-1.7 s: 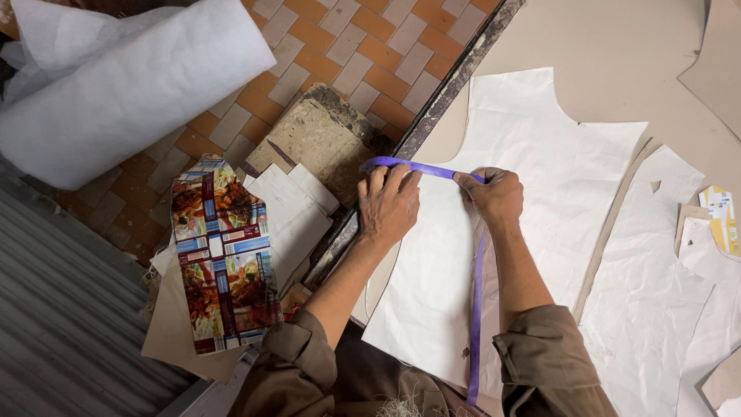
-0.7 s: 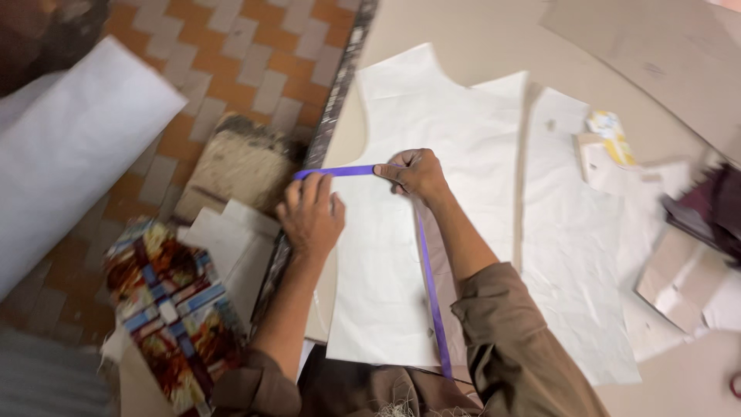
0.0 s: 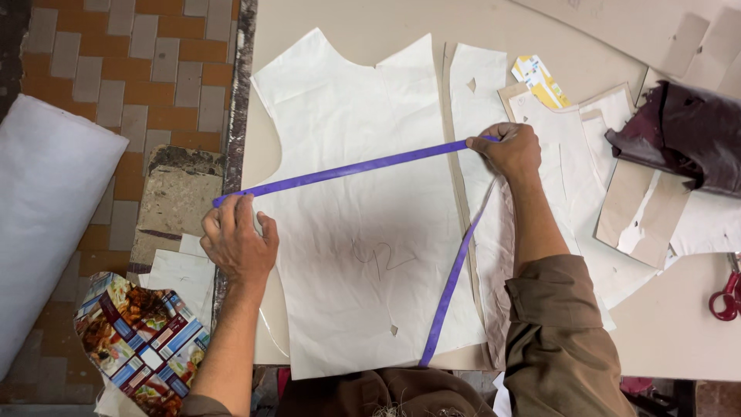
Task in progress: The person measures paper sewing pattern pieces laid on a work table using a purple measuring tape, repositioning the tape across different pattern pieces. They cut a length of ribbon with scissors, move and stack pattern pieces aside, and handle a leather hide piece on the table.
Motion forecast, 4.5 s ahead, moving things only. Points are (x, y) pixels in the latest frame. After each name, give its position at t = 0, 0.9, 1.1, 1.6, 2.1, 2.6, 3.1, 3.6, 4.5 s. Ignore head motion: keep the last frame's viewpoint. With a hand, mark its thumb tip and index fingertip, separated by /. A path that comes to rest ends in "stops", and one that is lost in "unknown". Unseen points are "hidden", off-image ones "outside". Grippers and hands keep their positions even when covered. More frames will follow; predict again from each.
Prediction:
purple and white measuring tape: (370, 164) (373, 163) (380, 160) (391, 352) (518, 387) (568, 350) (565, 339) (584, 341) (534, 291)
left hand: (261, 218)/(250, 198) (257, 213)/(246, 195) (259, 210)/(240, 190) (399, 298)/(407, 277) (420, 369)/(414, 365) (582, 349)/(568, 344) (571, 331)/(562, 332) (592, 337)/(581, 334) (446, 320)/(444, 321)
right hand: (467, 143)/(481, 146) (464, 142)/(477, 147) (464, 144)/(478, 147) (488, 368)/(490, 361) (642, 407)/(648, 403) outside outside outside (608, 274)/(603, 270)

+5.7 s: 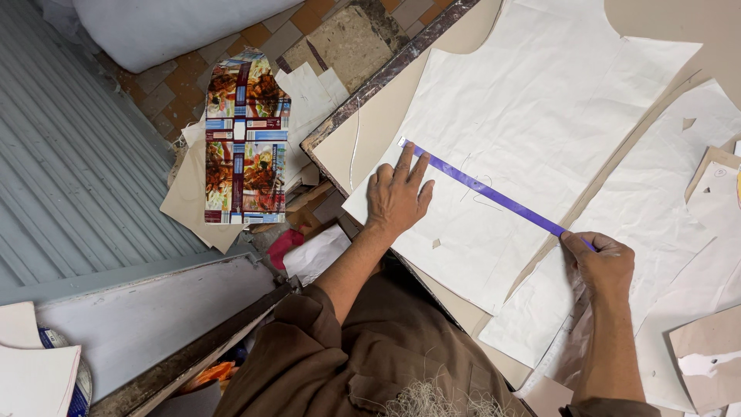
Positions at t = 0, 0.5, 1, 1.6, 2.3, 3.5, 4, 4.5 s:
purple and white measuring tape: (498, 197) (487, 195) (484, 194) (495, 206) (512, 218) (554, 245) stops
left hand: (429, 185)/(423, 156) (419, 184)/(416, 156) (417, 183)/(413, 154) (483, 232)/(497, 215) (533, 258)/(551, 244) (528, 252)/(541, 243) stops
right hand: (565, 236)/(568, 244) (558, 237)/(560, 247) (555, 236)/(559, 247) (567, 255)/(573, 266) (591, 276)/(598, 282) (636, 304)/(644, 297) (623, 332)/(628, 299) (616, 332)/(603, 290)

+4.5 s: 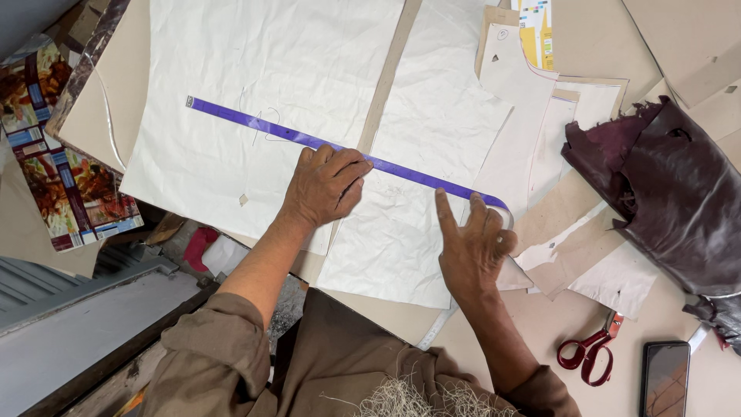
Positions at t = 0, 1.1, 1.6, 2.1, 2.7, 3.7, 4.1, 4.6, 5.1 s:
right hand: (469, 232)/(445, 195) (461, 229)/(438, 192) (468, 232)/(442, 191) (470, 234)/(443, 191) (469, 232)/(458, 191) (462, 195)/(466, 186) (462, 195)/(467, 189) (470, 192)/(476, 188) (486, 192)/(482, 186)

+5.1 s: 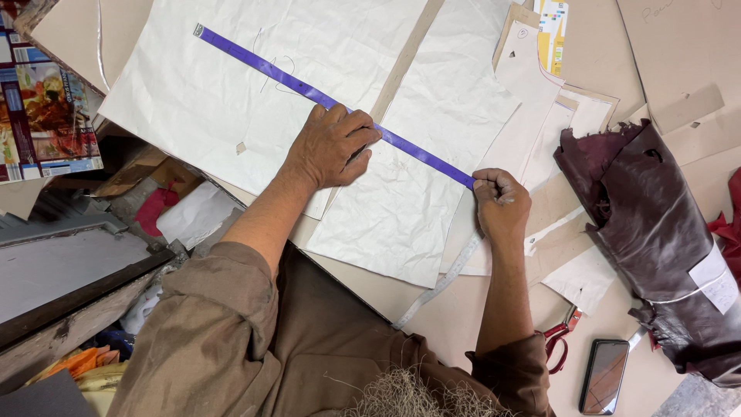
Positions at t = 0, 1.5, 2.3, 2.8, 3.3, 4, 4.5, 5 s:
purple and white measuring tape: (391, 138) (423, 216) (381, 263) (351, 254) (317, 237) (298, 221) (290, 212) (308, 233)
large white bodice pattern marked 42: (276, 49) (276, 49) (276, 49) (276, 49) (276, 49) (283, 20) (248, 15) outside
long crumpled white pattern piece: (428, 118) (428, 118) (428, 118) (428, 118) (428, 118) (501, 110) (351, 46) (327, 46)
left hand: (367, 153)/(374, 137) (383, 192)/(380, 191) (276, 167)/(286, 170) (227, 144)/(232, 150) (174, 70)/(136, 53) (183, 101)/(177, 74) (240, 147)/(222, 108) (111, 154)/(166, 165)
right hand: (480, 182)/(476, 177) (443, 270)/(453, 253) (469, 356)/(472, 347) (444, 361)/(454, 355) (473, 370)/(469, 357) (477, 270)/(469, 266) (380, 213)/(368, 227) (412, 276)/(407, 270)

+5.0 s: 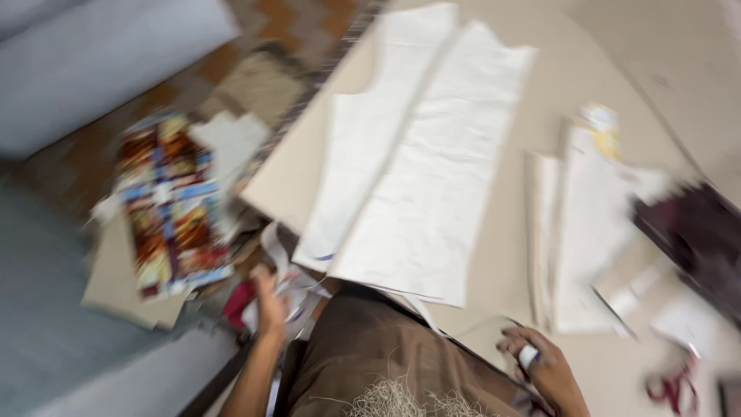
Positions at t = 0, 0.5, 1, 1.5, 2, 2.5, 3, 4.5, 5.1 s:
purple and white measuring tape: (419, 310) (449, 329) (456, 331) (428, 274) (396, 271) (442, 322) (444, 322) (214, 330) (368, 375)
wide squarish pattern with brown border: hidden (529, 204) (529, 204) (529, 204) (511, 190) (360, 186) (396, 182) (379, 234) (377, 178)
narrow pattern with curved red-lined neckline: (596, 232) (596, 232) (596, 232) (600, 234) (670, 257) (521, 212) (625, 203) (536, 213) (536, 213)
short side-panel pattern with brown border: (634, 192) (634, 192) (634, 192) (634, 192) (634, 192) (455, 194) (564, 192) (573, 204) (573, 204)
left hand: (264, 265)/(293, 266) (337, 294)/(323, 268) (338, 331)/(321, 326) (532, 270)/(498, 280) (490, 197)/(482, 194) (291, 195)/(289, 193) (333, 220)/(334, 218) (174, 351)/(168, 347) (360, 412)/(350, 409)
right hand: (518, 340)/(509, 335) (592, 326)/(573, 327) (556, 383)/(552, 340) (574, 318)/(571, 296) (667, 330)/(677, 318) (500, 292)/(483, 270) (563, 279)/(559, 253) (405, 298)/(402, 259) (419, 226)/(423, 194)

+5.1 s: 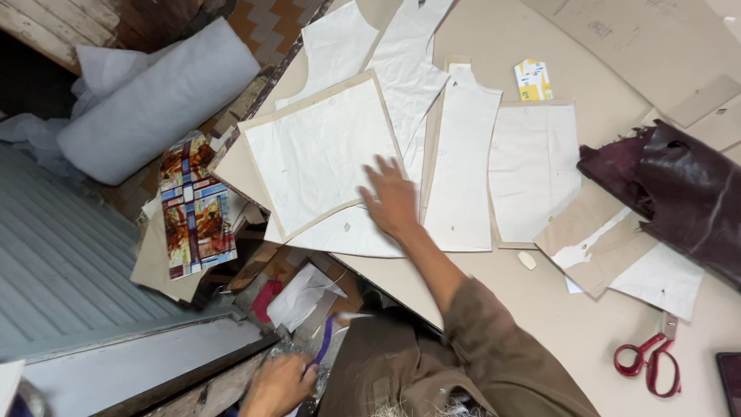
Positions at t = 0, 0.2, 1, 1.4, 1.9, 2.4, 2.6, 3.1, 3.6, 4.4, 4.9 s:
purple and white measuring tape: (326, 336) (373, 334) (569, 240) (484, 191) (485, 191) (486, 192) (491, 194) (486, 190) stops
left hand: (313, 366)/(308, 366) (360, 347)/(360, 343) (487, 224)/(489, 230) (443, 184)/(441, 182) (445, 226)/(445, 193) (443, 227)/(442, 191) (442, 221)/(445, 183) (455, 233)/(456, 193) (454, 233)/(449, 194) stops
right hand: (357, 190)/(364, 162) (413, 222)/(426, 197) (642, 263)/(638, 257) (514, 194)/(517, 197) (509, 195)/(519, 200) (506, 196)/(516, 198) (510, 197)/(512, 192) (510, 194)/(518, 204) (510, 192)/(518, 199) (508, 191)/(515, 198) (512, 186)/(515, 195)

